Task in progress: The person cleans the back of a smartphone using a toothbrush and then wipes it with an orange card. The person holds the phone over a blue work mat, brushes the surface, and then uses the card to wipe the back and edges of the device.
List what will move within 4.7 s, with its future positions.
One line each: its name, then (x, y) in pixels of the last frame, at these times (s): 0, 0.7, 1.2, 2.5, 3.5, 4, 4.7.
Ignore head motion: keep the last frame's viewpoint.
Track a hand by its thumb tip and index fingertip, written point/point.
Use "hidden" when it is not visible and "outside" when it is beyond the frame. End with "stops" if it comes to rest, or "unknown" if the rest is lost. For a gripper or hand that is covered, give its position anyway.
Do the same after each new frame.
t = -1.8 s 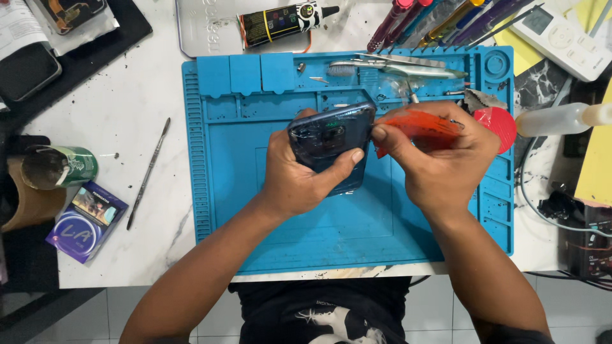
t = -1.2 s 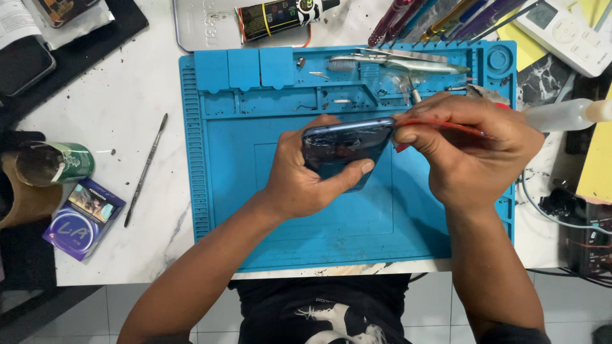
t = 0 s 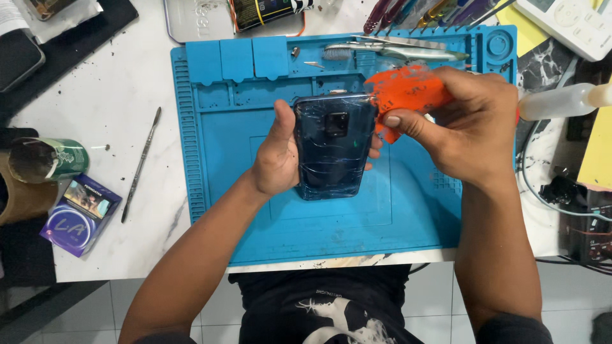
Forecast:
blue smartphone with cracked back: (333, 146) (323, 142) (315, 153) (301, 154) (296, 116) (298, 122) (290, 121)
worn orange plastic card: (408, 96) (387, 114) (376, 129) (364, 154) (361, 119) (364, 131) (358, 149)
left hand: (279, 105)/(372, 117) (330, 121)/(330, 95) (323, 149)/(342, 81) (298, 137)/(306, 85) (234, 55)/(318, 44) (236, 61)/(314, 39) (228, 60)/(314, 58)
right hand: (384, 116)/(399, 102) (365, 139)/(370, 123) (357, 153)/(353, 133) (350, 180)/(349, 166) (338, 133)/(338, 119) (342, 144)/(334, 128) (338, 165)/(337, 163)

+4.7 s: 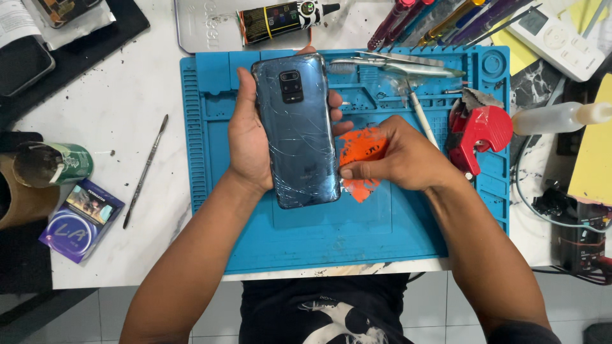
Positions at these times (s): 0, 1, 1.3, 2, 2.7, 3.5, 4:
blue smartphone with cracked back: (298, 131) (256, 103) (260, 106) (287, 122) (295, 130) (261, 107) (256, 106)
worn orange plastic card: (362, 160) (343, 179) (355, 163) (367, 149) (360, 162) (353, 160) (338, 165)
left hand: (241, 72)/(324, 72) (179, 60)/(264, 40) (182, 63)/(266, 44) (223, 65)/(315, 67) (240, 67)/(325, 65) (181, 72)/(267, 46) (171, 84)/(250, 44)
right hand: (343, 175)/(342, 173) (323, 191)/(321, 190) (339, 167)/(372, 177) (345, 154)/(359, 164) (341, 172)/(339, 166) (332, 167)/(336, 171) (316, 170)/(328, 178)

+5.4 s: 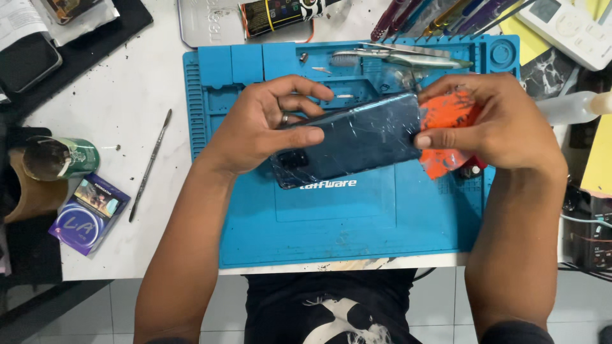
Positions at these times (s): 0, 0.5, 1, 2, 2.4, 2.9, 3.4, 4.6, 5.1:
blue smartphone with cracked back: (346, 140) (343, 107) (335, 98) (344, 94) (343, 94) (344, 93) (370, 101) (324, 125) (297, 105)
worn orange plastic card: (447, 129) (452, 94) (435, 93) (385, 128) (376, 132) (358, 144) (398, 136) (371, 156) (362, 165)
left hand: (322, 133)/(306, 139) (309, 102)/(314, 80) (303, 90)/(301, 72) (309, 92)/(305, 75) (307, 92)/(296, 73) (308, 90)/(295, 72) (293, 90)/(338, 94) (293, 83)/(349, 87) (246, 63)/(326, 58)
right hand: (416, 144)/(420, 113) (425, 114)/(429, 107) (399, 106)/(413, 111) (358, 132)/(363, 120) (337, 134)/(352, 132) (326, 149)/(330, 126) (374, 149)/(372, 136) (346, 170)/(371, 174) (337, 177)/(348, 180)

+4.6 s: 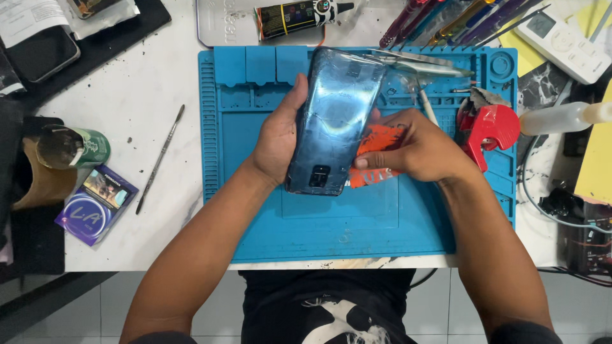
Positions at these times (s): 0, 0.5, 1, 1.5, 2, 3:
blue smartphone with cracked back: (335, 122) (309, 103) (285, 86) (270, 82) (269, 85) (277, 82)
worn orange plastic card: (377, 155) (368, 163) (361, 151) (357, 146) (347, 155) (357, 149)
left hand: (308, 80)/(360, 87) (263, 61)/(338, 60) (232, 60)/(311, 43) (212, 68)/(289, 38) (210, 72)/(288, 40) (217, 79)/(285, 46)
right hand: (352, 168)/(377, 172) (343, 174)/(354, 178) (340, 157)/(341, 153) (336, 148)/(342, 149) (326, 160)/(328, 152) (344, 138)/(360, 150)

